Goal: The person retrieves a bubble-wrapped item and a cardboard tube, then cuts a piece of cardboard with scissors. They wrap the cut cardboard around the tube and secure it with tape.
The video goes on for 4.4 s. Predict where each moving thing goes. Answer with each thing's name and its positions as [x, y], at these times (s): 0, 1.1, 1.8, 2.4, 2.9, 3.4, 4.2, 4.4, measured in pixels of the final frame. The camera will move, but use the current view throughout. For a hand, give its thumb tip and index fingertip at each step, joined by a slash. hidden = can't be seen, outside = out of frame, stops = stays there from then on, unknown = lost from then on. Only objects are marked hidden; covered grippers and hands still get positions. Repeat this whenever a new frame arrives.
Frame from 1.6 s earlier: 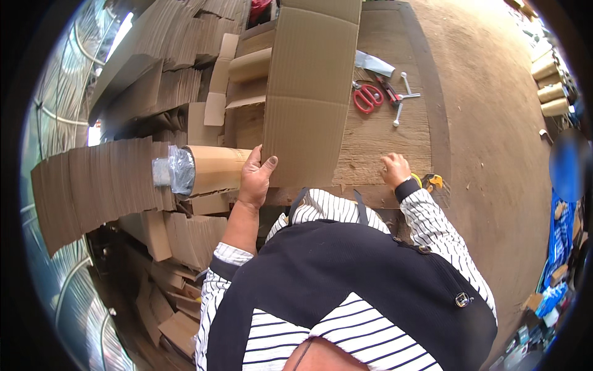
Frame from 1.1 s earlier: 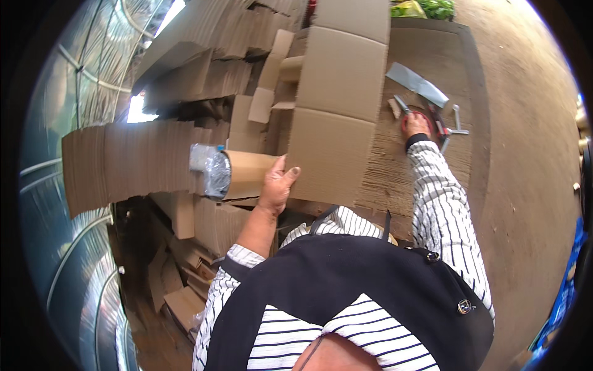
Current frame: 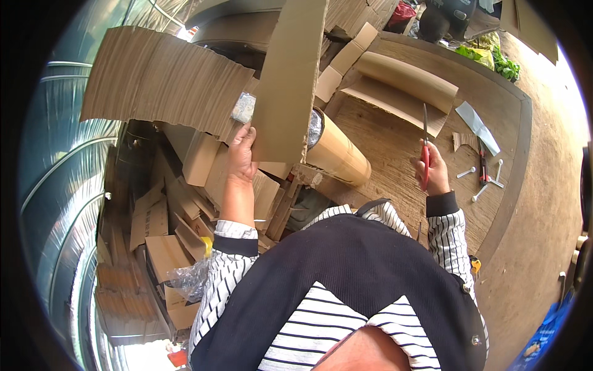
long flat cardboard sheet: [292, 56] [323, 64] [319, 67] [325, 67] [330, 64] [331, 66] [326, 60] [324, 60]
red-handled scissors: [425, 148] [347, 102] [336, 107] [377, 115] [399, 136] [374, 113] [314, 107] [309, 110]
left hand: [250, 127]/[257, 120] [271, 121]/[277, 110] [281, 122]/[276, 107] [304, 143]/[291, 105] [305, 148]/[301, 114] [309, 150]/[306, 118] [319, 151]/[313, 117] [318, 151]/[311, 118]
right hand: [412, 162]/[420, 142] [323, 111]/[342, 90] [314, 123]/[337, 92] [353, 133]/[360, 108] [362, 152]/[355, 141] [347, 134]/[348, 131] [350, 137]/[365, 135] [353, 139]/[366, 136]

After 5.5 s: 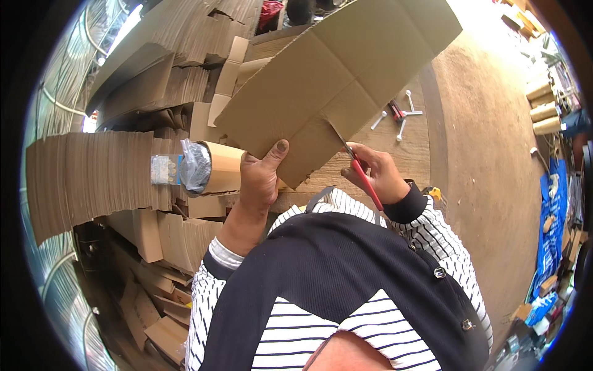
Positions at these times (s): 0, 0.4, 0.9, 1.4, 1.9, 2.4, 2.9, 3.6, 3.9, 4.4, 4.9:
long flat cardboard sheet: [338, 79] [361, 93] [354, 92] [345, 92] [356, 82] [361, 94] [361, 91] [355, 102] [365, 113] [374, 112] [379, 110]
red-handled scissors: [355, 161] [361, 179] [346, 174] [345, 178] [363, 175] [362, 173] [359, 175] [365, 171] [363, 171] [367, 167] [360, 172]
left hand: [282, 142]/[282, 126] [290, 154]/[295, 140] [274, 143]/[276, 132] [272, 141]/[275, 136] [299, 154]/[315, 142] [300, 163]/[309, 151] [286, 154]/[298, 144] [285, 150]/[291, 141] [294, 156]/[299, 149] [302, 164]/[305, 152] [297, 163]/[300, 151]
right hand: [343, 174]/[343, 151] [349, 190]/[349, 172] [339, 189]/[340, 164] [343, 194]/[340, 168] [356, 185]/[353, 160] [358, 189]/[349, 169] [351, 185]/[348, 169] [359, 189]/[351, 176] [360, 187]/[355, 185] [363, 184]/[360, 178] [354, 178]/[344, 163]

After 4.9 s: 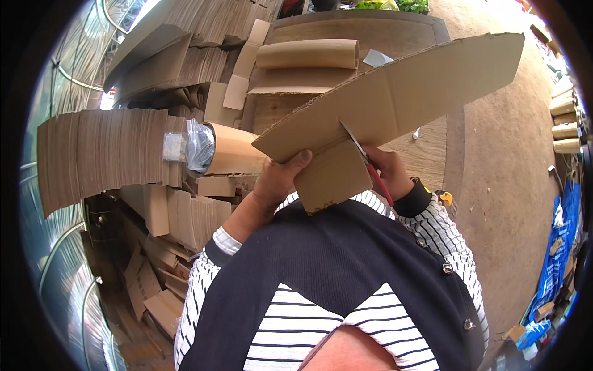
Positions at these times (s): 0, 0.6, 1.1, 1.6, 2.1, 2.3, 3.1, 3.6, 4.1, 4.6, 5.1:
long flat cardboard sheet: [391, 104] [387, 100] [388, 95] [390, 96] [387, 107] [391, 115] [400, 118] [372, 107] [337, 108] stops
small square cardboard piece: hidden hidden hidden hidden hidden hidden hidden [327, 187] [297, 174] [283, 119] [251, 109]
red-handled scissors: [369, 163] [368, 164] [365, 158] [365, 155] [365, 159] [367, 163] [364, 163] [352, 158] [356, 151] [337, 131] [290, 106]
left hand: [307, 148]/[311, 138] [299, 146]/[302, 131] [287, 134]/[293, 128] [289, 134]/[296, 131] [294, 136]/[304, 132] [298, 140]/[308, 139] [306, 148]/[317, 146] [304, 157]/[315, 155] [270, 153]/[275, 155] [189, 164]/[193, 132] [214, 148]/[207, 121]
right hand: [363, 169]/[354, 153] [353, 168]/[346, 145] [356, 163]/[350, 146] [355, 164]/[347, 143] [357, 170]/[350, 149] [359, 177]/[350, 154] [351, 173]/[345, 153] [343, 167]/[337, 154] [346, 178]/[333, 141] [320, 143]/[311, 106] [279, 121]/[278, 88]

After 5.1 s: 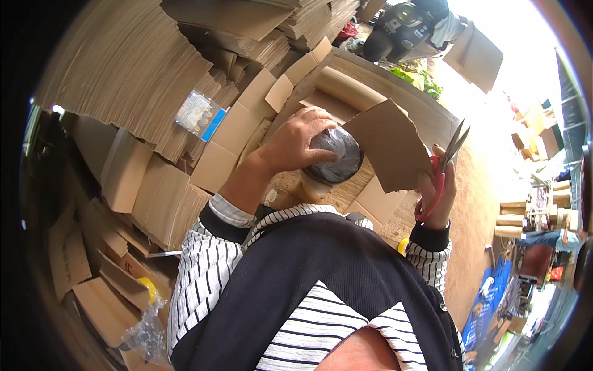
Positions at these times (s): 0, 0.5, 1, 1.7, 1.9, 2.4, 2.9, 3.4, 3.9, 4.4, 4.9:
small square cardboard piece: [391, 147] [384, 135] [339, 134] [345, 160] [341, 160] [337, 160] [325, 154] [320, 158] [321, 160] [336, 161] [327, 155]
red-handled scissors: [440, 172] [408, 175] [317, 182] [380, 150] [378, 150] [376, 150] [372, 154] [351, 155] [359, 147] [376, 140] [361, 144]
left hand: [335, 158]/[333, 124] [328, 155]/[335, 133] [312, 115]/[327, 110] [327, 135]/[334, 116] [326, 149]/[335, 120] [328, 162]/[343, 144] [321, 159]/[327, 145] [325, 171]/[324, 150] [319, 158]/[282, 121] [321, 158]/[307, 143] [320, 160]/[326, 141]
right hand: [423, 174]/[432, 152] [407, 170]/[424, 145] [334, 182]/[324, 152] [359, 154]/[378, 131] [357, 154]/[375, 131] [353, 154]/[373, 130] [355, 164]/[362, 139] [339, 168]/[343, 140] [343, 160]/[348, 131] [363, 154]/[359, 129] [344, 157]/[348, 130]

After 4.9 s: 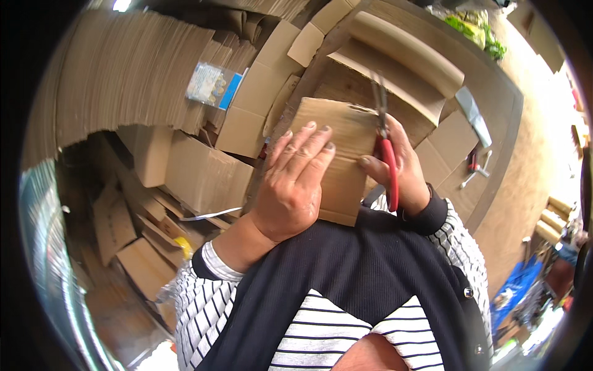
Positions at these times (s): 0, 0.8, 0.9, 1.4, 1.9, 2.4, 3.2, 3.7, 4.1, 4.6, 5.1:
small square cardboard piece: [334, 160] [318, 155] [323, 158] [316, 156] [310, 168] [308, 167] [301, 154] [314, 159] [305, 164] [313, 163] [317, 162]
red-handled scissors: [385, 141] [366, 177] [373, 173] [370, 87] [330, 88] [364, 105] [355, 123] [360, 150] [354, 147] [368, 174] [368, 156]
cardboard tube with plastic-wrapped item inside: [345, 160] [345, 160] [345, 160] [345, 160] [345, 160] [345, 160] [314, 158] [318, 162] [322, 153] [342, 154] [342, 154]
left hand: [320, 171]/[328, 145] [323, 176]/[330, 148] [334, 186]/[334, 150] [331, 189]/[327, 146] [321, 195]/[309, 155] [317, 189]/[308, 155] [302, 173]/[304, 144] [313, 165]/[310, 136] [312, 155]/[312, 130] [326, 147]/[326, 125] [335, 148]/[335, 129]
right hand: [357, 161]/[373, 116] [357, 195]/[362, 162] [361, 184]/[361, 161] [355, 99]/[350, 81] [329, 114]/[324, 93] [358, 118]/[344, 104] [344, 139]/[341, 115] [350, 172]/[343, 138] [333, 167]/[348, 131] [352, 189]/[352, 158] [349, 166]/[367, 162]

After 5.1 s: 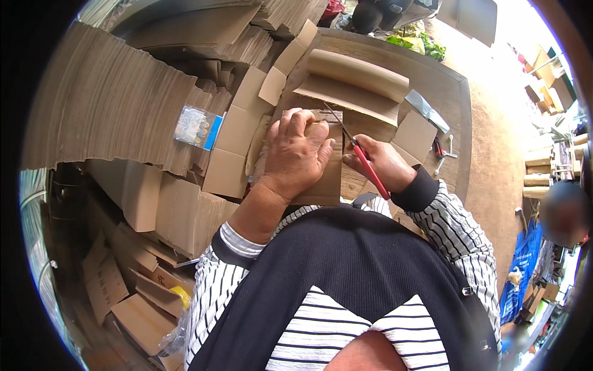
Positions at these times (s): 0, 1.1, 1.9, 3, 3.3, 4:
small square cardboard piece: [315, 160] [319, 169] [323, 160] [318, 162] [317, 159] [320, 171]
red-handled scissors: [358, 148] [363, 146] [341, 118] [337, 120] [329, 122] [375, 150]
left hand: [328, 143]/[325, 126] [331, 160]/[329, 137] [336, 164]/[332, 142] [337, 163]/[333, 154] [337, 169]/[333, 152] [328, 178]/[326, 142]
right hand: [343, 159]/[358, 156] [358, 158]/[352, 147] [348, 128]/[319, 120] [345, 116]/[325, 123] [336, 118]/[315, 124] [373, 164]/[366, 147]

